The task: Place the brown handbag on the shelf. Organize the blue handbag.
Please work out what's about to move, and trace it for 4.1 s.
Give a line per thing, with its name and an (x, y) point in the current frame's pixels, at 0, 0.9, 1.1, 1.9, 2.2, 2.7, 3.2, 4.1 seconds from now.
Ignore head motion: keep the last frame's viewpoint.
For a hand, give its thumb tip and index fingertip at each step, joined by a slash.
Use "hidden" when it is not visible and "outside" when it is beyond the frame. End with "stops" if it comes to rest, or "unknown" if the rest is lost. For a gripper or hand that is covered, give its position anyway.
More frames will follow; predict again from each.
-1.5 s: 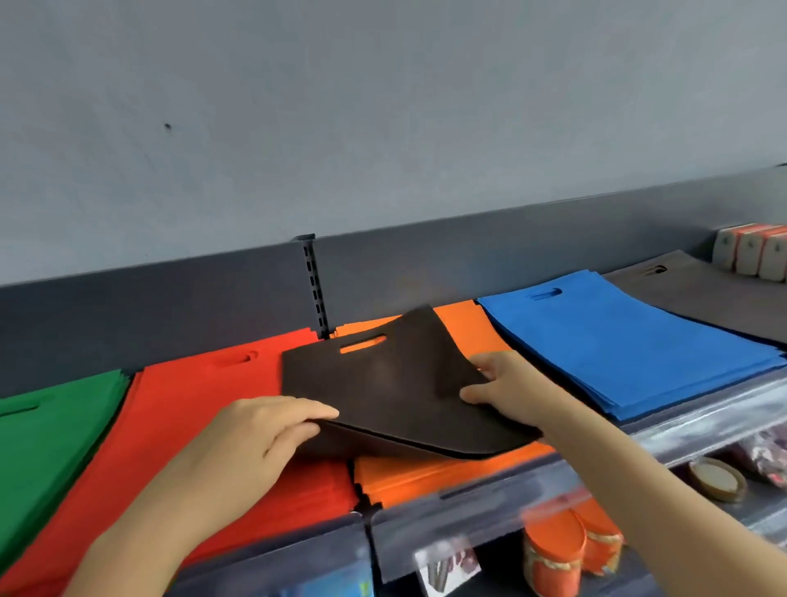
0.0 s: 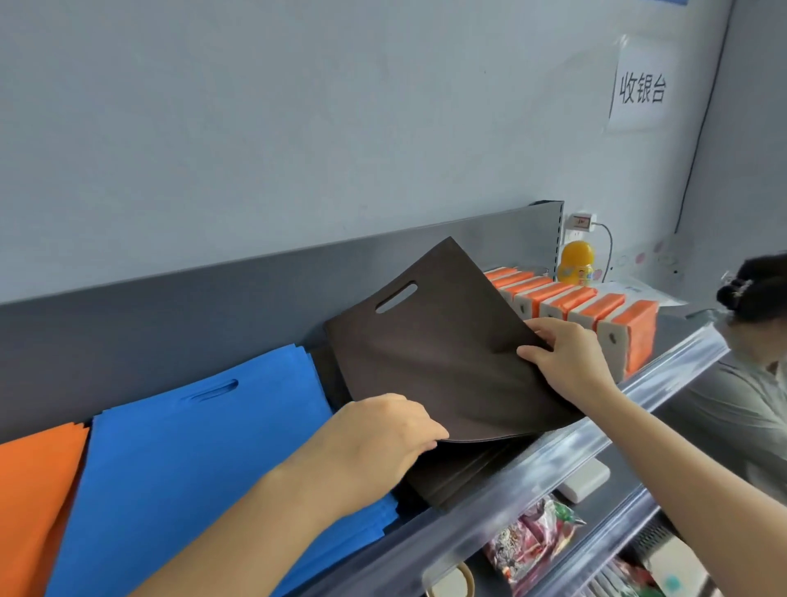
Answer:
single brown handbag: (443, 351) (459, 372) (445, 380) hidden hidden hidden hidden hidden
stack of blue handbags: (203, 474) (203, 474) (203, 474) (203, 474) (211, 487) (212, 463) (218, 475) (155, 414)
left hand: (436, 428)/(454, 423) (304, 463)/(308, 442) (195, 515)/(199, 475) (72, 527)/(102, 485) (74, 526)/(82, 481) (98, 493)/(94, 482) (116, 473)/(131, 475) (24, 460)/outside
right hand: (522, 349)/(515, 327) (413, 415)/(405, 385) (348, 427)/(351, 393) outside/(185, 532) outside/(186, 526) (236, 533)/(227, 510) outside/(205, 506) (254, 382)/(253, 351)

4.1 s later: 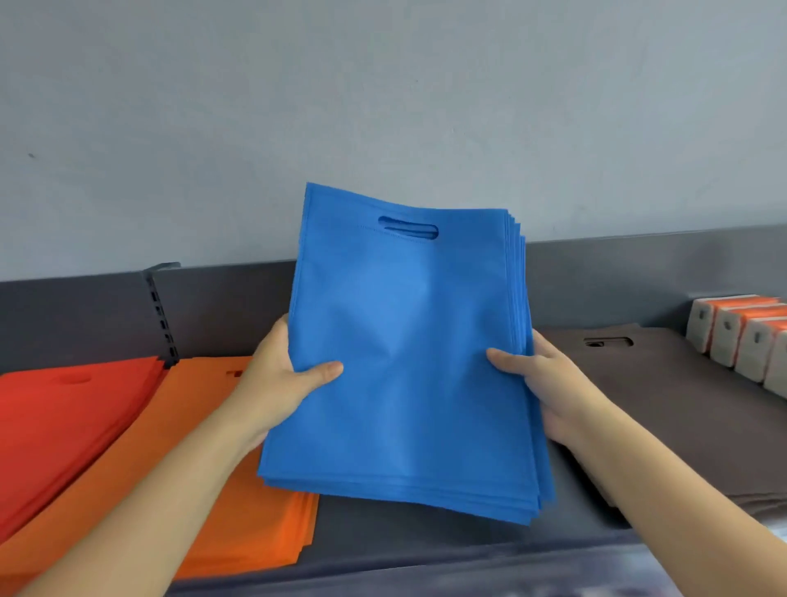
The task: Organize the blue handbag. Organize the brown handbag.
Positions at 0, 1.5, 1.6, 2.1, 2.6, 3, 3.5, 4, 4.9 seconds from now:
stack of brown handbags: (670, 412) (670, 412) (670, 412) (670, 412) (670, 412) (670, 412) (673, 423) (666, 416) (659, 365)
stack of blue handbags: (408, 357) (443, 334) (442, 316) (434, 447) (441, 450) (480, 429) stops
left hand: (345, 363)/(327, 312) (370, 377)/(358, 342) (365, 363)/(354, 328) (383, 452)/(350, 411) (430, 454)/(427, 418) (499, 405)/(480, 365) (622, 404)/(550, 374) (622, 398)/(578, 394) (613, 324)/(593, 286)
right hand: (487, 352)/(483, 326) (509, 343)/(499, 323) (510, 326)/(502, 310) (473, 419)/(499, 405) (479, 415)/(508, 398) (676, 394)/(680, 362) (744, 420)/(779, 397) (738, 418)/(775, 414) (735, 366)/(726, 394)

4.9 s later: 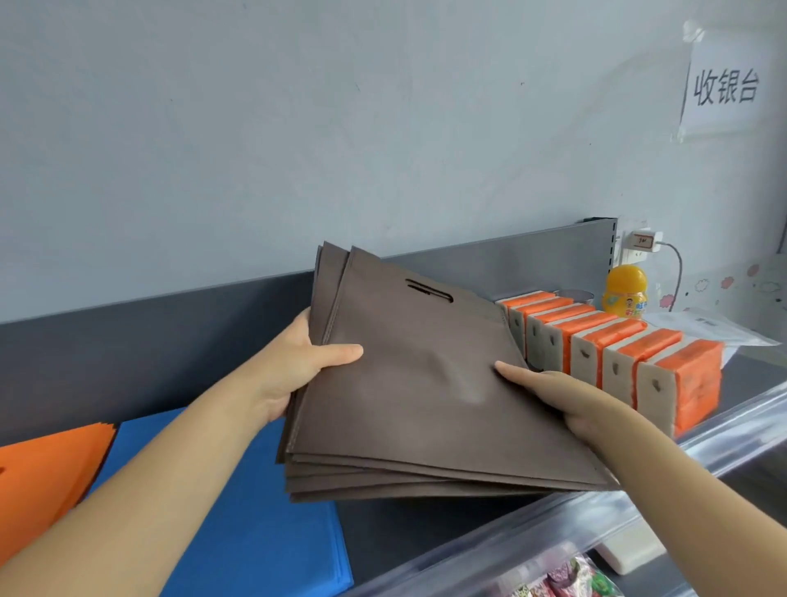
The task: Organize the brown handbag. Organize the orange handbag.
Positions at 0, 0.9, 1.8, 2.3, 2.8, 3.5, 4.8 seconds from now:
stack of brown handbags: (424, 382) (333, 345) (434, 285) (436, 276) (421, 312) (412, 320) (429, 438)
left hand: (366, 351)/(356, 311) (288, 287)/(302, 239) (360, 308)/(313, 277) (401, 322)/(385, 279) (368, 311)/(346, 282) (365, 298)/(356, 282) (419, 457)/(407, 426)
right hand: (491, 368)/(496, 393) (441, 332)/(420, 342) (518, 243)/(526, 233) (485, 256)/(486, 237) (488, 289)/(493, 265) (484, 290)/(484, 284) (492, 402)/(516, 389)

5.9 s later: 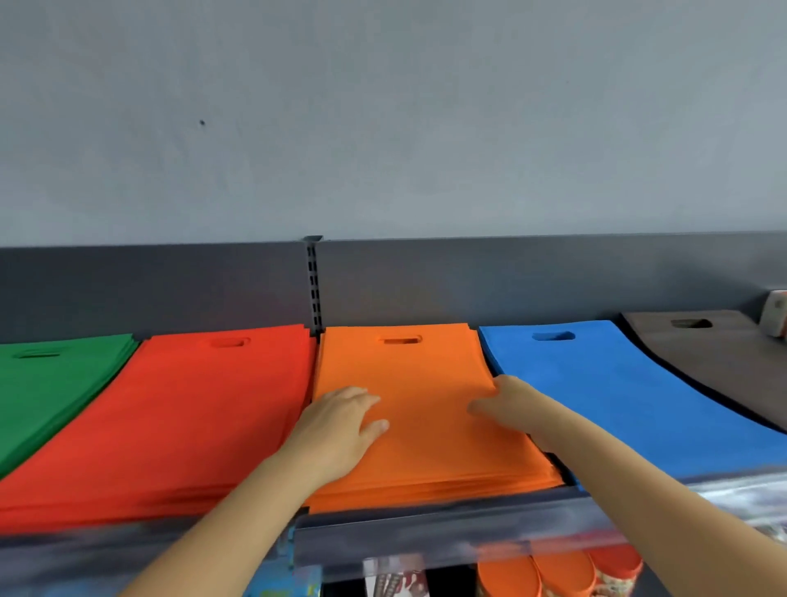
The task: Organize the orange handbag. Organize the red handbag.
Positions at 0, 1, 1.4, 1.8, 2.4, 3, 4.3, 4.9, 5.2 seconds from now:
stack of orange handbags: (418, 412) (415, 405) (426, 327) (421, 267) (413, 290) (423, 317) (422, 401) stops
left hand: (390, 415)/(383, 387) (381, 419)/(378, 397) (350, 342)/(353, 367) (353, 287)/(338, 253) (358, 313)/(333, 283) (351, 360)/(338, 334) (377, 420)/(379, 401) (173, 390)/(184, 370) (138, 422)/(158, 401)
right hand: (469, 400)/(489, 381) (456, 369)/(459, 355) (501, 303)/(501, 264) (490, 298)/(503, 253) (481, 296)/(483, 273) (487, 335)/(481, 320) (469, 386)/(486, 369) (264, 395)/(294, 369) (252, 400)/(288, 391)

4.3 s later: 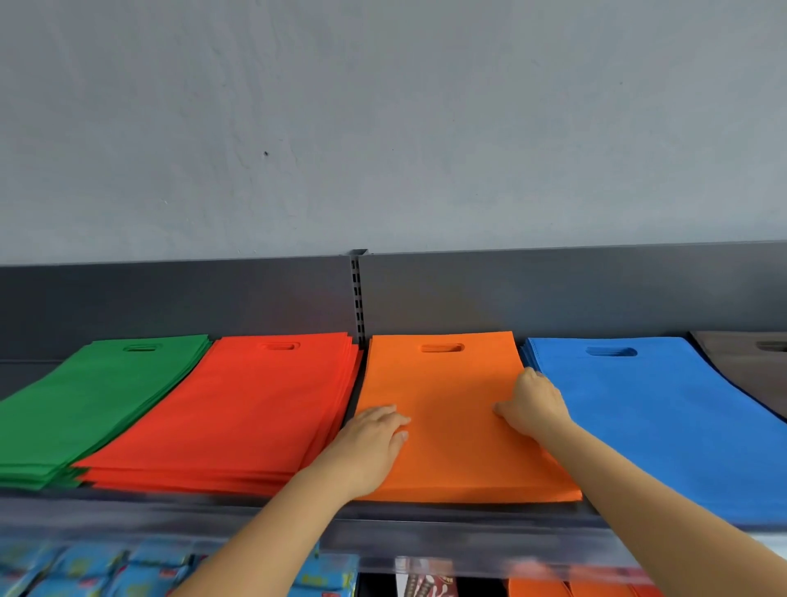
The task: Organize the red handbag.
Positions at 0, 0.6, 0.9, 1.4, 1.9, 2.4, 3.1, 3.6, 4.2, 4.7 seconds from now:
stack of red handbags: (252, 410) (252, 410) (252, 410) (228, 413) (237, 349) (206, 275) (197, 335) (228, 325) (237, 353) (256, 418)
left hand: (407, 427)/(411, 409) (232, 385)/(243, 368) (207, 410)/(224, 393) (204, 409)/(223, 395) (184, 354)/(194, 360) (169, 310)/(156, 279) (135, 330)/(141, 300) (181, 342)/(169, 312) (188, 340)/(192, 334) (210, 395)/(200, 361)
right hand: (503, 401)/(522, 384) (304, 395)/(333, 373) (296, 399)/(329, 393) (278, 405)/(314, 403) (303, 349)/(310, 325) (261, 314)/(266, 274) (244, 346)/(265, 311) (257, 349)/(269, 324) (267, 349)/(282, 340) (282, 407)/(315, 398)

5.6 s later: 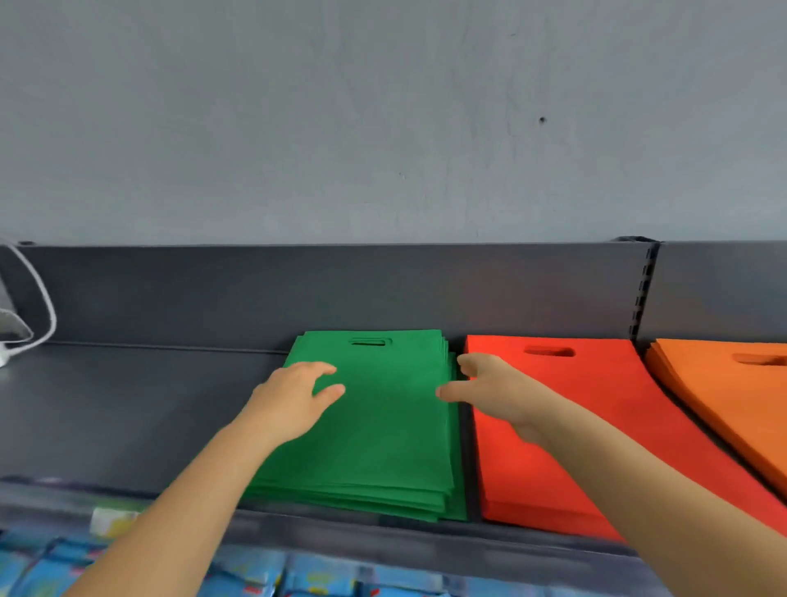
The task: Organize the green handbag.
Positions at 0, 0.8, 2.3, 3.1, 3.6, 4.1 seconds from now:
stack of green handbags: (366, 418) (327, 413) (293, 315) (290, 293) (311, 417) (307, 413)
left hand: (344, 383)/(336, 363) (295, 404)/(296, 383) (266, 299)/(252, 285) (259, 295)/(252, 287) (281, 389)/(261, 396) (315, 424)/(327, 395)
right hand: (441, 391)/(457, 365) (388, 393)/(401, 397) (365, 323)/(371, 306) (363, 318)/(366, 308) (387, 409)/(394, 405) (391, 413)/(394, 413)

